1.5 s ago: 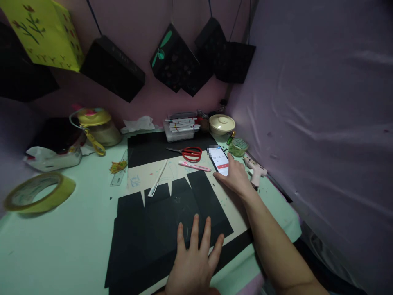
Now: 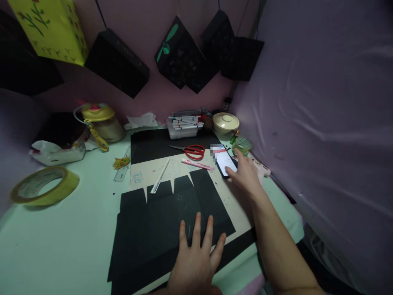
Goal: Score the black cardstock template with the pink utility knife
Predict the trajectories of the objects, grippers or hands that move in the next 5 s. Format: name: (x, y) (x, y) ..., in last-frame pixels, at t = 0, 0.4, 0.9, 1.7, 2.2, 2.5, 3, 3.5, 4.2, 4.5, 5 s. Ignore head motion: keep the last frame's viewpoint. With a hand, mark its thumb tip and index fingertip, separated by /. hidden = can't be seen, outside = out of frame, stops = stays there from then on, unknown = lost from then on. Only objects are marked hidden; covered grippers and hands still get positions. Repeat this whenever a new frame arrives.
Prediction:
left hand: (218, 289)/(225, 235) (227, 291)/(227, 234) (225, 290)/(226, 234) (230, 289)/(227, 234) (227, 290)/(227, 235) (228, 289)/(228, 236) (215, 278)/(224, 235) (219, 261)/(225, 235) (219, 265)/(225, 235) (221, 261)/(225, 235) (220, 260)/(225, 234)
right hand: (229, 166)/(235, 149) (235, 167)/(227, 154) (237, 164)/(230, 152) (235, 168)/(227, 161) stops

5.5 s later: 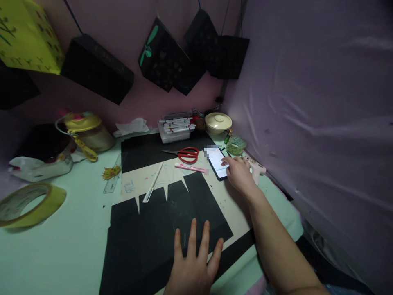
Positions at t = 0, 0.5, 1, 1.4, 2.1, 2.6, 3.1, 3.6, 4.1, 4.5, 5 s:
left hand: (220, 273)/(223, 240) (220, 266)/(223, 240) (215, 277)/(223, 240) outside/(224, 240) outside/(223, 240) (217, 288)/(222, 240) outside/(224, 240) stops
right hand: (231, 169)/(221, 163) (232, 167)/(224, 161) (234, 165)/(226, 159) (234, 164)/(228, 158) (234, 164)/(228, 157) (234, 164)/(228, 156) (228, 158)/(226, 155) (230, 155)/(228, 160) (230, 155)/(228, 158) (233, 156)/(229, 154) (233, 156)/(229, 155)

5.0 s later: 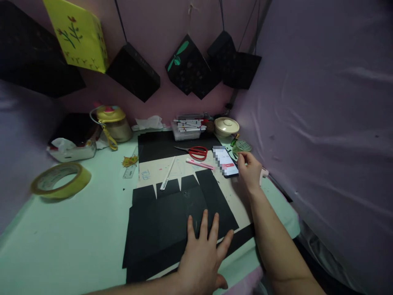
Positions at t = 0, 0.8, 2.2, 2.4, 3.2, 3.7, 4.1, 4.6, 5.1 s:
right hand: (241, 155)/(236, 154) (232, 161)/(236, 152) (239, 166)/(231, 161) (237, 167)/(227, 158) (237, 167)/(229, 162) (242, 163)/(234, 156) stops

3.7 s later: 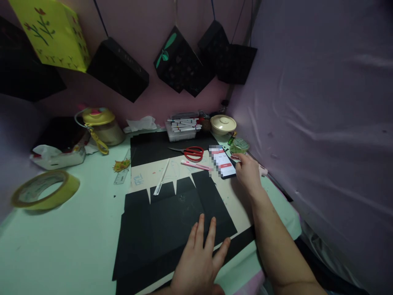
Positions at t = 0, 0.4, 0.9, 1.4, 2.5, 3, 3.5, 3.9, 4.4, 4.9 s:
black smartphone: (223, 161) (223, 161) (223, 161) (223, 161) (223, 161) (223, 161) (222, 160) (227, 156) (182, 175) (169, 186)
left hand: (230, 293)/(231, 238) (226, 291)/(231, 238) (224, 292)/(231, 239) (222, 290)/(230, 239) (217, 288)/(230, 239) (220, 289)/(230, 238) (218, 278)/(230, 240) (228, 287)/(226, 226) (169, 176)/(185, 165) (152, 188)/(177, 179)
right hand: (240, 163)/(231, 155) (240, 163)/(231, 155) (239, 163)/(231, 155) (239, 163)/(231, 155) (239, 163)/(231, 155) (239, 163)/(231, 154) (220, 171)/(232, 152) (228, 164)/(238, 153) (187, 197)/(194, 165) (181, 188)/(174, 176)

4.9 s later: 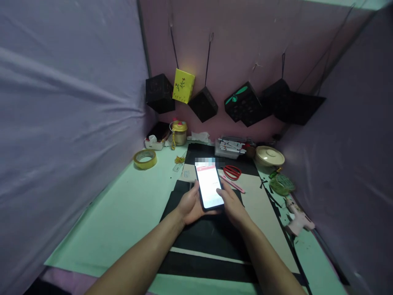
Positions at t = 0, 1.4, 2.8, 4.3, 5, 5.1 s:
left hand: (199, 180)/(216, 182) (203, 183)/(218, 187) (207, 178)/(221, 184) (203, 181)/(218, 187) stops
right hand: (217, 189)/(214, 179) (219, 194)/(215, 183) (222, 199)/(220, 179) (217, 198)/(215, 182) stops

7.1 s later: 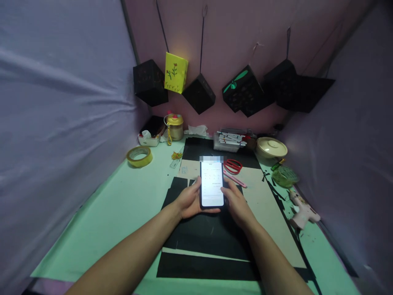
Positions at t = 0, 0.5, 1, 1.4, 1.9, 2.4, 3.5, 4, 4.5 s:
right hand: (221, 188)/(218, 177) (231, 183)/(233, 168) (225, 174)/(223, 155) (220, 176)/(216, 158) (226, 180)/(217, 173) (231, 186)/(223, 182) (223, 189)/(220, 172) (226, 189)/(222, 175) (229, 192)/(222, 184)

